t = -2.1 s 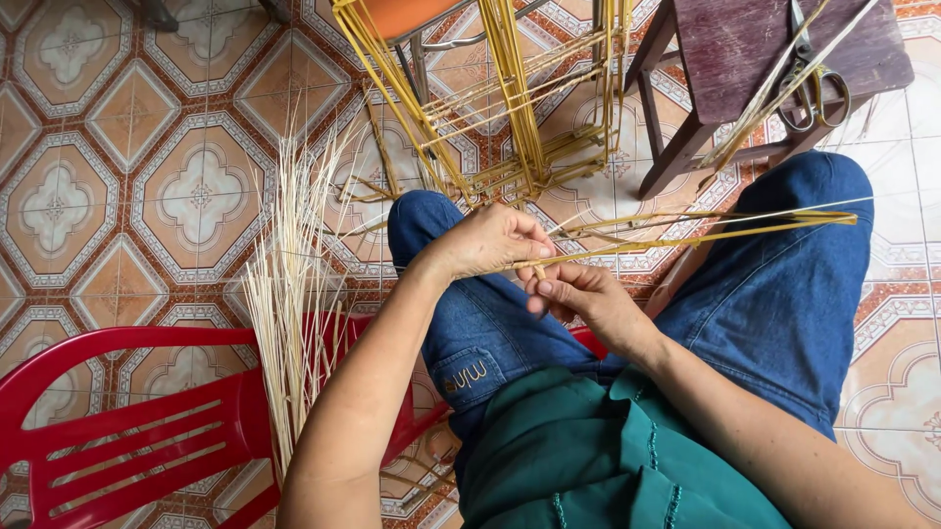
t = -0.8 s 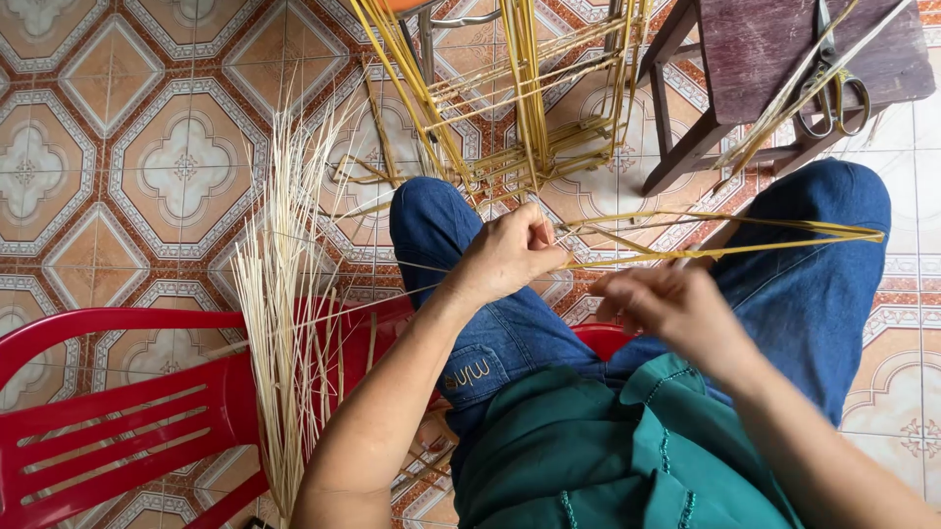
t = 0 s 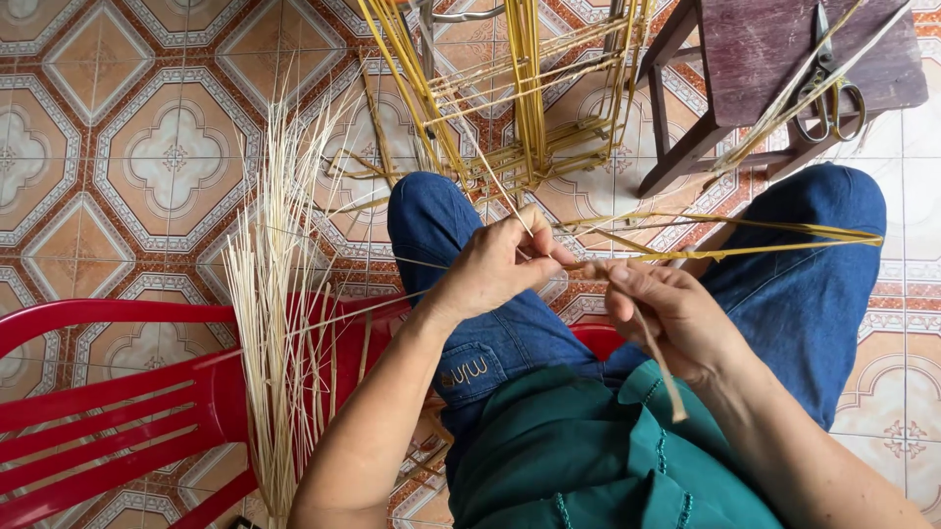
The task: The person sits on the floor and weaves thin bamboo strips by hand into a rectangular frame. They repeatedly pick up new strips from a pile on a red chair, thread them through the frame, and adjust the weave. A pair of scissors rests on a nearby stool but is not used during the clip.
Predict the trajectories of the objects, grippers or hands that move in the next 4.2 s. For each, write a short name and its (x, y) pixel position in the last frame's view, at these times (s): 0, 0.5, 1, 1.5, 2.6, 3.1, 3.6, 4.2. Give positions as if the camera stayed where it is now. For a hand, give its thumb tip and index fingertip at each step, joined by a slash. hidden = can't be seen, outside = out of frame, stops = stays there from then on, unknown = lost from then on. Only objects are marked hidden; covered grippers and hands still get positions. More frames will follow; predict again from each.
yellow rectangular wire frame: (676, 247) (673, 250) (670, 244) (666, 245) (638, 243) (646, 243) (643, 243) (639, 240)
short flat binding strip: (648, 341) (585, 243) (570, 266) (587, 275) (599, 265) (608, 269) (604, 290) (605, 289)
thin bamboo strip: (515, 213) (526, 205) (522, 206) (472, 216) (479, 266) (472, 274) hidden hidden
left hand: (558, 256)/(544, 248) (568, 256)/(541, 249) (559, 243)/(545, 244) (493, 225)/(494, 256) (582, 249)/(568, 252) (583, 249)/(579, 244) (321, 177)/(326, 181) (314, 212)/(321, 221)
right hand: (619, 269)/(597, 282) (605, 289)/(597, 251) (578, 278)/(569, 259) (603, 291)/(599, 294) (603, 268)/(596, 276) (632, 275)/(614, 288) (631, 302)/(614, 311) (627, 301)/(609, 310)

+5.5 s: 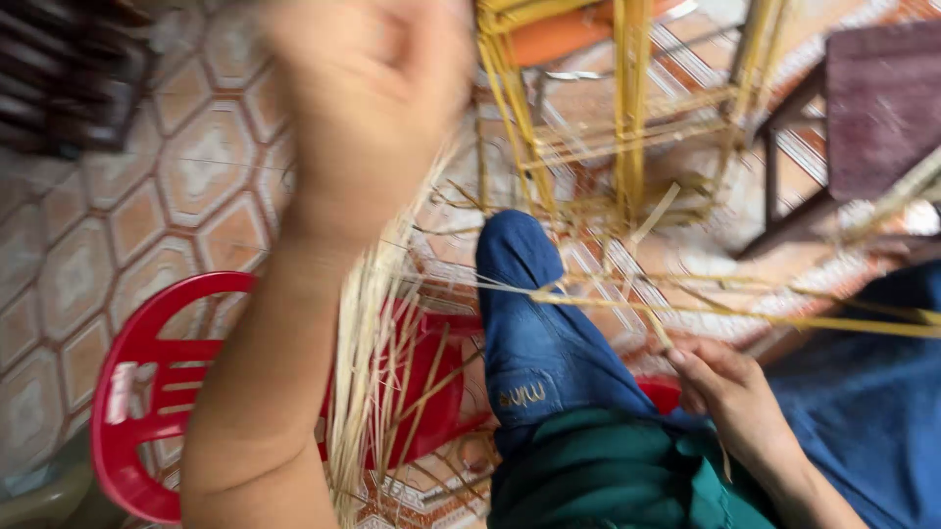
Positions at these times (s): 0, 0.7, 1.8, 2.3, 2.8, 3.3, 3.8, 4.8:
yellow rectangular wire frame: (735, 304) (765, 311) (781, 309) stops
short flat binding strip: (662, 335) (707, 351) (699, 273) (684, 321) (690, 323) (695, 315) (695, 329) (689, 323)
thin bamboo strip: (434, 176) (693, 347) (697, 312) (705, 309) (703, 311) (710, 312) (713, 306) (702, 286)
left hand: (518, 50)/(517, 65) (676, 343)/(674, 334) (670, 307)/(664, 301) (668, 303)/(665, 300) (679, 322)/(687, 303) (686, 298)/(686, 299) (689, 322)/(702, 300) (698, 298)/(683, 303)
right hand: (678, 354)/(660, 355) (725, 352)/(720, 346) (786, 300)/(722, 284) (711, 340)/(706, 320) (718, 345)/(701, 345) (713, 348)/(703, 318) (720, 347)/(702, 354) (704, 342)/(695, 339)

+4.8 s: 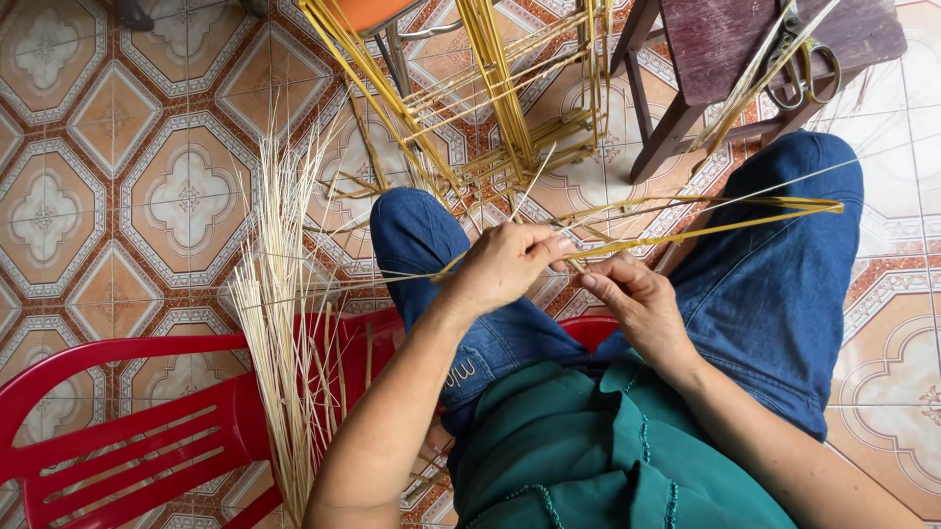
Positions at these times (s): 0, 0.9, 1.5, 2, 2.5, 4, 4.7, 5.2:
yellow rectangular wire frame: (640, 235) (631, 230) (626, 240) (626, 235) (624, 235) (627, 219) (616, 230) (591, 224)
short flat binding strip: (575, 266) (592, 247) (593, 259) (575, 261) (596, 272) (604, 268) (596, 293) hidden
long flat binding strip: (772, 71) (772, 71) (772, 71) (772, 71) (772, 71) (790, 50) (788, 80) (621, 176)
thin bamboo strip: (570, 229) (559, 222) (544, 219) (546, 214) (542, 203) hidden hidden hidden
left hand: (568, 243)/(560, 250) (574, 252)/(560, 231) (568, 248)/(553, 241) (560, 234)/(545, 244) (583, 253)/(608, 234) (575, 260)/(572, 250) (563, 264)/(559, 253) (537, 258)/(554, 234)
right hand: (591, 281)/(585, 279) (630, 249)/(605, 258) (612, 282)/(603, 268) (585, 271)/(572, 272) (598, 284)/(595, 301) (695, 164)/(696, 160) (849, 171)/(822, 147) (676, 269)/(666, 238)

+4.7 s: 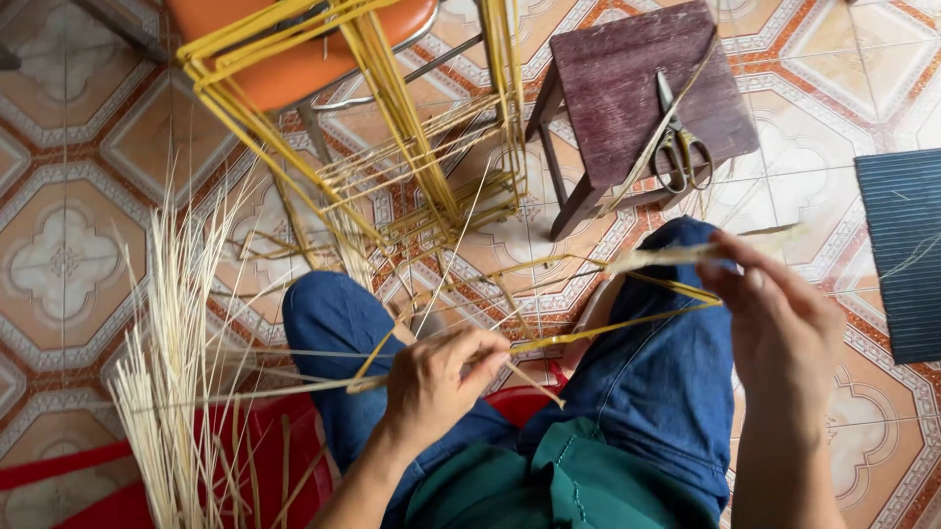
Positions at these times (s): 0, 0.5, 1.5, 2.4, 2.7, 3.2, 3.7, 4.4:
yellow rectangular wire frame: (551, 320) (528, 319) (519, 319) (531, 323) (531, 317) (543, 315) stops
long flat binding strip: (698, 253) (582, 358) (595, 354) (523, 301) (520, 257) (496, 362) (514, 416) (485, 251)
left hand: (502, 354)/(497, 343) (475, 352)/(491, 326) (493, 348)/(491, 340) (503, 336)/(495, 339) (504, 330)/(492, 339) (503, 331)/(498, 335) (502, 362)/(505, 337) (510, 327)/(494, 313)
right hand: (752, 274)/(728, 247) (609, 361)/(599, 328) (533, 340)/(524, 323) (504, 288)/(495, 273) (549, 345)/(550, 339) (528, 369)/(513, 334) (559, 416)/(561, 416) (584, 351)/(567, 349)

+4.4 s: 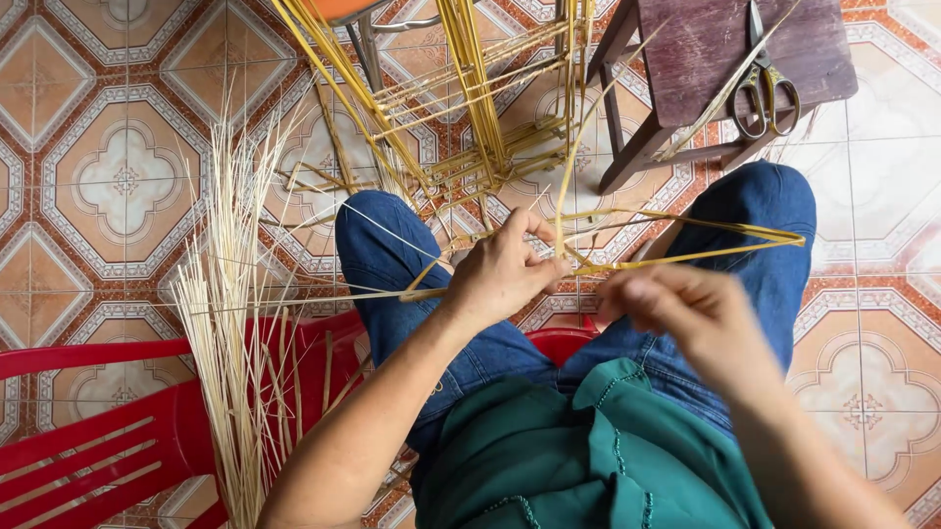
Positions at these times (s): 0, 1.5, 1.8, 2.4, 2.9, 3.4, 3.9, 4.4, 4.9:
yellow rectangular wire frame: (603, 254) (600, 254) (598, 250) (574, 236) (573, 233) (565, 228) (565, 235) stops
long flat binding strip: (575, 147) (570, 158) (604, 170) (596, 181) (582, 160) (565, 152) (562, 163) (566, 164) (558, 174)
left hand: (566, 261)/(548, 248) (563, 258)/(561, 263) (572, 250)/(564, 265) (536, 255)/(530, 248) (271, 202)/(283, 207) (265, 231)/(278, 242) (263, 253)/(271, 265) (173, 170)/(177, 171) unknown
right hand: (645, 284)/(625, 284) (590, 243)/(580, 249) (582, 239)/(581, 233) (599, 231)/(616, 224) (587, 221)/(610, 217) (578, 228)/(591, 219) (569, 231)/(588, 219) (573, 233)/(590, 216) (560, 225)/(578, 214)

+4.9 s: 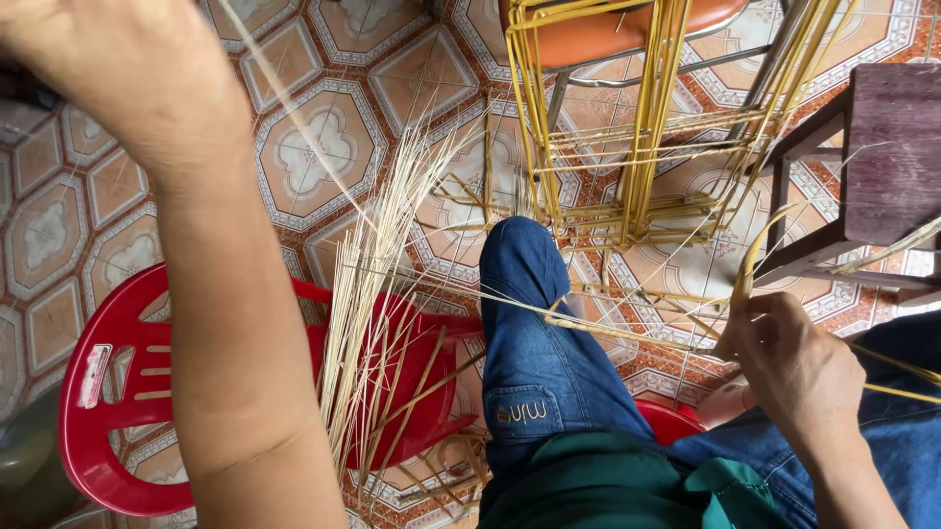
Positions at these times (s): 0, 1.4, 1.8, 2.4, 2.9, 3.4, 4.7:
yellow rectangular wire frame: (728, 335) (859, 372) (811, 349) (812, 353) (819, 352) (816, 355) (795, 355)
long flat binding strip: (745, 272) (818, 346) (781, 323) (864, 275) outside (902, 238) (749, 384)
thin bamboo strip: hidden (832, 335) (796, 343) (774, 345) (775, 354) (721, 355) (755, 356)
right hand: (734, 321)/(752, 316) outside (752, 344)/(769, 340) (789, 371)/(822, 330) (885, 469)/(867, 449) (845, 252)/(832, 253) (759, 410)/(748, 410)

